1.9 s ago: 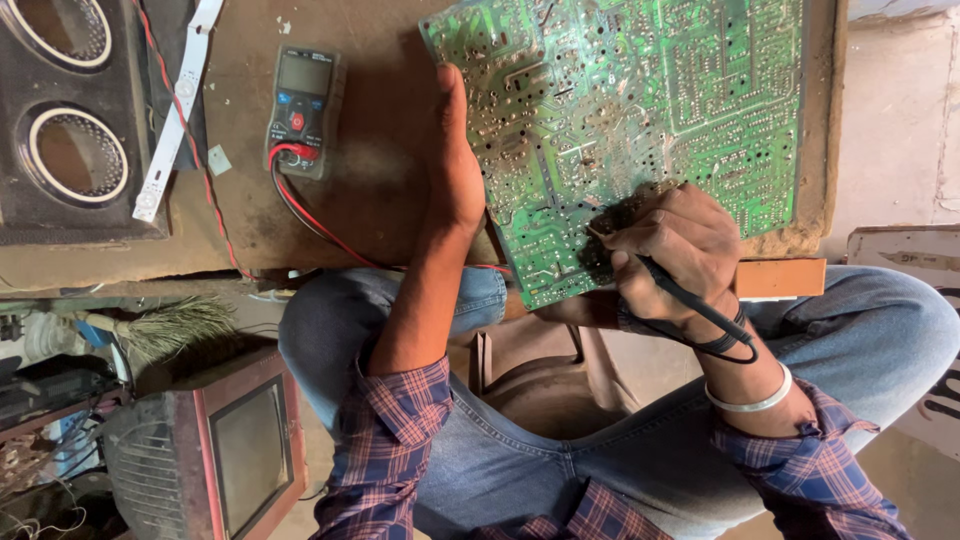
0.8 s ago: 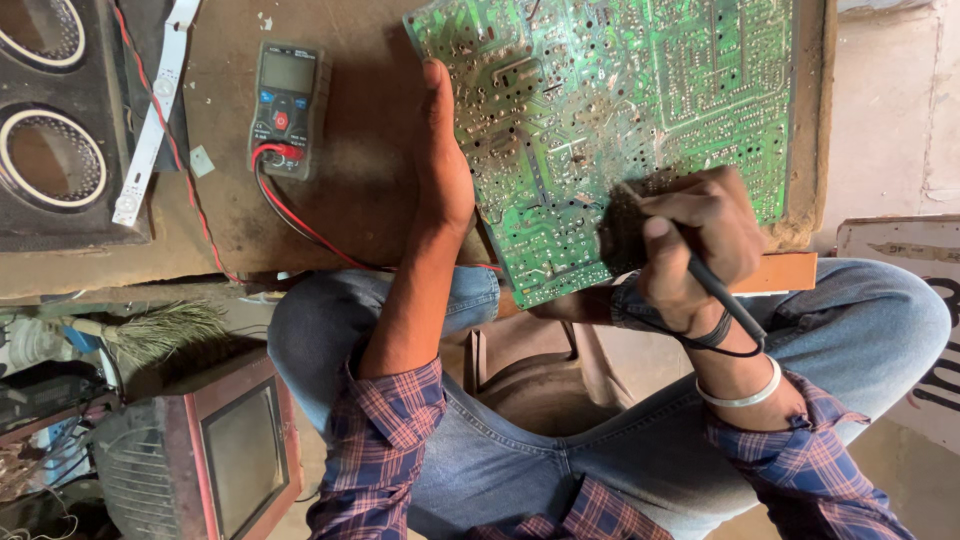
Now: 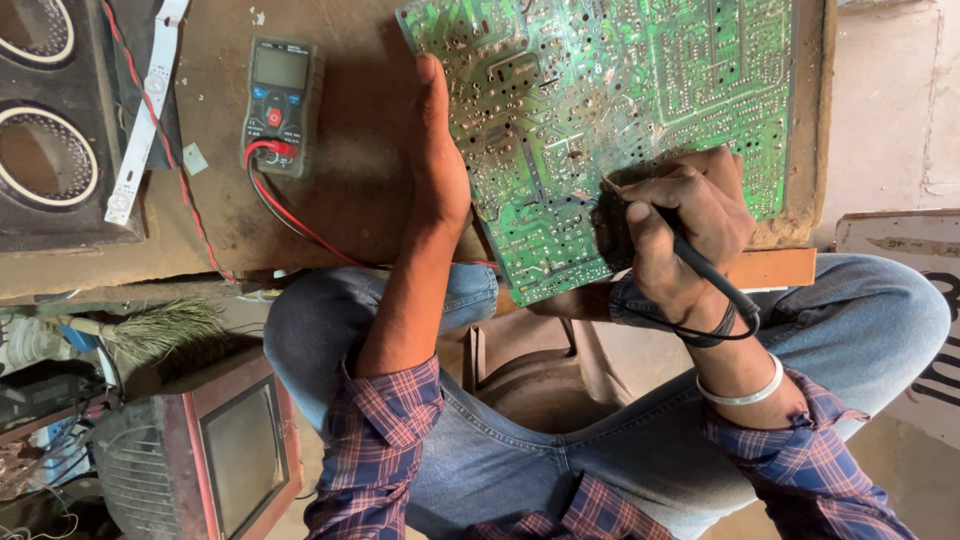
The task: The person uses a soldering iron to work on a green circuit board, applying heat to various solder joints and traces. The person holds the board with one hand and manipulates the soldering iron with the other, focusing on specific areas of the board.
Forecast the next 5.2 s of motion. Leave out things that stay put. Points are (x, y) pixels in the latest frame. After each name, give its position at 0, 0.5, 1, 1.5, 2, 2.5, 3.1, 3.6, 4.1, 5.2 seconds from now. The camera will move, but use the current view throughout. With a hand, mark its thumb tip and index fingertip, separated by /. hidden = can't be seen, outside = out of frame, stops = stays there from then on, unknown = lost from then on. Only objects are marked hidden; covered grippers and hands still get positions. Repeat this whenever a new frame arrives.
black soldering iron: (684, 249) (684, 247) (679, 248) (678, 250) (678, 251) (681, 248) (685, 248) (684, 250) (690, 249) (706, 258)
left hand: (428, 83)/(447, 50) (432, 89)/(436, 54) (428, 87)/(441, 52) (426, 83)/(449, 51) (425, 84)/(445, 51) (429, 86)/(448, 54) (425, 80)/(449, 44) (429, 85)/(441, 52) (431, 85)/(442, 47) (421, 89)/(427, 52)
right hand: (632, 199)/(636, 191) (638, 195)/(636, 188) (633, 199)/(634, 188) (627, 200)/(631, 193) (629, 201)/(631, 191) (631, 192)/(634, 187) (642, 192)/(642, 182) (633, 195)/(637, 191) (642, 193)/(643, 190) (676, 203)/(675, 192)

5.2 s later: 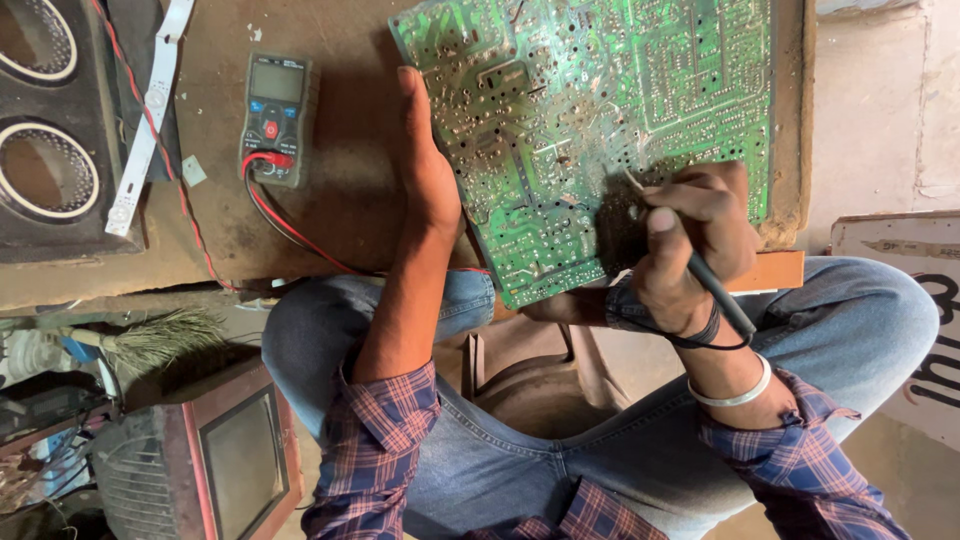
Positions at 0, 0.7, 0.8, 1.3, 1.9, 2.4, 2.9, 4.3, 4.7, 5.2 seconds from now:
black soldering iron: (693, 260) (685, 234) (680, 223) (661, 251) (652, 254) (647, 256) (633, 258) (600, 282) (595, 285) (612, 280)
left hand: (413, 98)/(419, 62) (422, 97)/(427, 70) (424, 97)/(430, 71) (425, 91)/(442, 75) (429, 95)/(442, 71) (427, 97)/(436, 67) (430, 99)/(438, 69) (426, 93)/(447, 67) (426, 93)/(448, 65) (429, 94)/(456, 72)
right hand: (662, 205)/(662, 195) (636, 188)/(641, 159) (639, 193)/(657, 164) (597, 227)/(600, 212) (587, 234)/(585, 217) (581, 241)/(580, 221) (571, 240)/(570, 222) (548, 254)/(547, 236) (543, 258)/(543, 240) (553, 240)/(561, 234)

